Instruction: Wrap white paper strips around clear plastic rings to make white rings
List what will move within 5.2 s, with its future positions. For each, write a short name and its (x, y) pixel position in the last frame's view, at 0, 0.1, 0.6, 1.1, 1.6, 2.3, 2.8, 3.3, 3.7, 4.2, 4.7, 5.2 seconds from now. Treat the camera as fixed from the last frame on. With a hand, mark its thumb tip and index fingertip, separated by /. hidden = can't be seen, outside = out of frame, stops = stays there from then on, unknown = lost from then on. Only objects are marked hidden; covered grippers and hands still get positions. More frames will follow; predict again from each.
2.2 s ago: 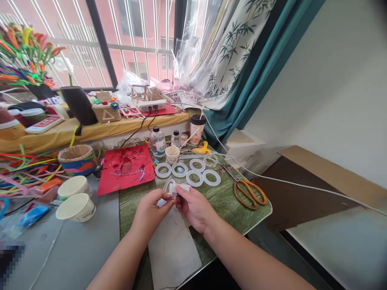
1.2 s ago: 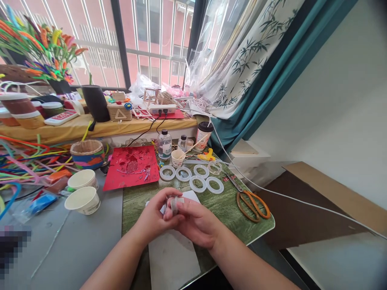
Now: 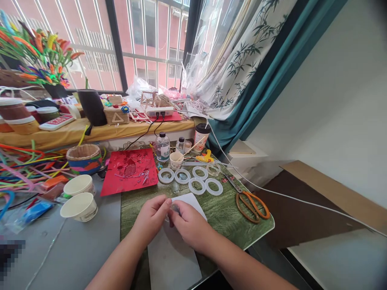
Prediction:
clear plastic ring: (174, 209) (174, 211) (179, 211) (176, 213) (172, 220) (168, 208) (170, 210) (164, 203) (156, 201) (154, 202) (154, 201) (147, 200)
small white paper strip: (172, 209) (172, 210) (171, 210) (173, 211) (169, 216) (168, 203) (169, 206) (170, 204) (174, 195) (151, 212) (157, 209) (145, 206)
left hand: (172, 199)/(164, 214) (173, 199)/(165, 215) (169, 196)/(170, 195) (171, 202)/(170, 206) (169, 196)/(169, 201) (175, 207)/(175, 195) (176, 211)/(177, 199) (171, 201)/(172, 198) (150, 187)/(161, 184) (146, 186)/(156, 188) (144, 186)/(156, 187) (135, 187)/(151, 186)
right hand: (167, 210)/(169, 220) (167, 212)/(166, 218) (169, 217)/(175, 215) (169, 218)/(171, 218) (168, 215)/(174, 223) (172, 199)/(165, 203) (175, 199)/(165, 203) (166, 202)/(159, 208) (176, 197)/(169, 190) (151, 217)/(141, 201) (155, 206)/(147, 193) (148, 216)/(143, 196)

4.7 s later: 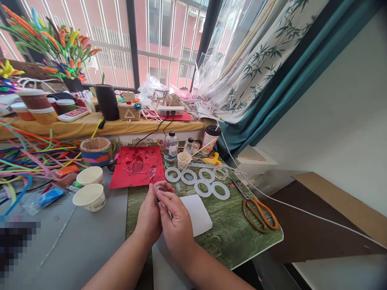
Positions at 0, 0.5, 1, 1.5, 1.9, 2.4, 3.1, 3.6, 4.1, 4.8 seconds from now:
clear plastic ring: (161, 198) (155, 196) (150, 197) (148, 197) (157, 196) (152, 194) (160, 194) (162, 195) (162, 195) (165, 196)
small white paper strip: (164, 206) (153, 201) (147, 200) (146, 199) (159, 194) (149, 197) (161, 189) (163, 190) (164, 190) (167, 197)
left hand: (153, 182)/(164, 184) (144, 182)/(159, 183) (139, 184)/(152, 183) (140, 185)/(152, 181) (151, 183)/(158, 177) (145, 180)/(156, 179) (155, 187)/(158, 180) (157, 187)/(161, 180) (157, 189)/(161, 179) (163, 193)/(166, 183)
right hand: (162, 203)/(156, 190) (156, 212)/(152, 192) (151, 210)/(146, 193) (150, 210)/(146, 194) (158, 197)/(154, 186) (154, 215)/(148, 196) (162, 196)/(158, 185) (167, 193)/(162, 183) (165, 191)/(160, 185) (166, 192)/(162, 189)

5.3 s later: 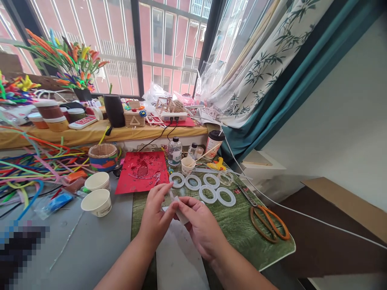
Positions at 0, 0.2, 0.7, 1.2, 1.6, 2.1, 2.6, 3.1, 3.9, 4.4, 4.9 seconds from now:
clear plastic ring: (173, 201) (178, 202) (177, 206) (176, 207) (178, 208) (182, 210) (177, 207) (176, 205) (175, 207) (167, 202) (171, 199)
small white paper strip: (181, 215) (186, 220) (183, 226) (181, 227) (185, 223) (190, 219) (183, 210) (178, 203) (181, 201) (184, 200) (171, 197)
left hand: (175, 201)/(173, 184) (180, 207)/(178, 188) (177, 207)/(182, 195) (176, 205)/(181, 195) (179, 206)/(182, 196) (186, 212)/(188, 198) (176, 202)/(184, 198) (172, 197)/(178, 192) (173, 197)/(182, 194) (160, 186)/(172, 184) (167, 190)/(175, 188)
right hand: (177, 201)/(174, 201) (181, 205)/(178, 211) (178, 204)/(177, 223) (179, 207)/(180, 230) (181, 202)/(179, 218) (184, 200)/(186, 217) (176, 221)/(173, 234) (177, 197)/(177, 213) (178, 217)/(173, 224) (178, 202)/(176, 203) (171, 202)/(170, 212)

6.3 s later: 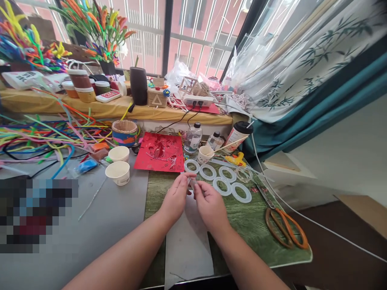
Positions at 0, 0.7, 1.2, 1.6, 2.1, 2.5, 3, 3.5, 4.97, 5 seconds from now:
clear plastic ring: (191, 185) (188, 184) (189, 185) (192, 186) (187, 182) (186, 184) (186, 184) (182, 185) (187, 184) (187, 184)
small white paper strip: (194, 184) (186, 193) (192, 185) (193, 183) (186, 189) (187, 181) (188, 179) (185, 190) hidden hidden
left hand: (185, 176)/(195, 177) (183, 174)/(193, 178) (186, 175)/(194, 178) (186, 175)/(194, 178) (183, 171)/(191, 174) (182, 171)/(190, 173) (181, 169)/(190, 172) (180, 168)/(188, 173) (183, 172)/(192, 174) (183, 172)/(192, 174)
right hand: (193, 188)/(186, 190) (186, 198)/(179, 200) (192, 192)/(185, 193) (191, 191)/(185, 196) (190, 192)/(182, 191) (189, 190)/(183, 193) (188, 192)/(181, 194) (183, 200)/(179, 201) (188, 193)/(184, 196) (187, 195)/(183, 197)

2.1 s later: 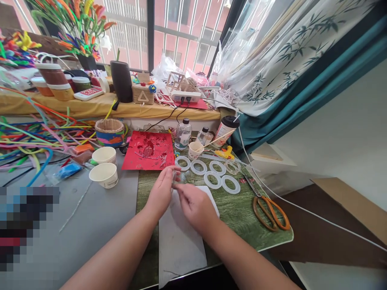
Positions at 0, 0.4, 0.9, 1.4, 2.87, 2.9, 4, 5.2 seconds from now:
small white paper strip: (175, 185) (177, 177) (178, 175) (176, 187) hidden hidden (175, 186) (174, 187)
right hand: (180, 188)/(172, 188) (178, 186)/(173, 190) (178, 189)/(172, 191) (174, 197)/(169, 198) (178, 189)/(174, 193) stops

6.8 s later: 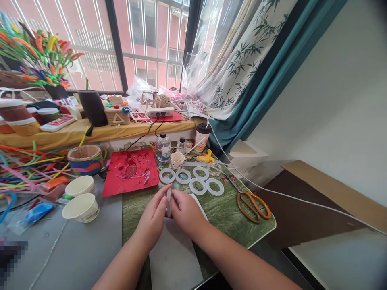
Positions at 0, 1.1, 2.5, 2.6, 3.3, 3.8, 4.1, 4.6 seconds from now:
clear plastic ring: (169, 202) (162, 200) (157, 202) (156, 201) (157, 202) (154, 200) (157, 201) (159, 202)
left hand: (167, 196)/(171, 186) (157, 191)/(166, 190) (149, 186)/(160, 188) (151, 187)/(160, 188) (149, 185)/(160, 187) (148, 185)/(159, 187) (151, 187)/(162, 188) (152, 186)/(162, 188)
right hand: (169, 198)/(169, 207) (165, 213)/(162, 218) (159, 215)/(153, 214) (161, 209)/(155, 210) (161, 209)/(156, 212) (159, 216)/(155, 219) (160, 213)/(158, 218) (163, 206)/(159, 210)

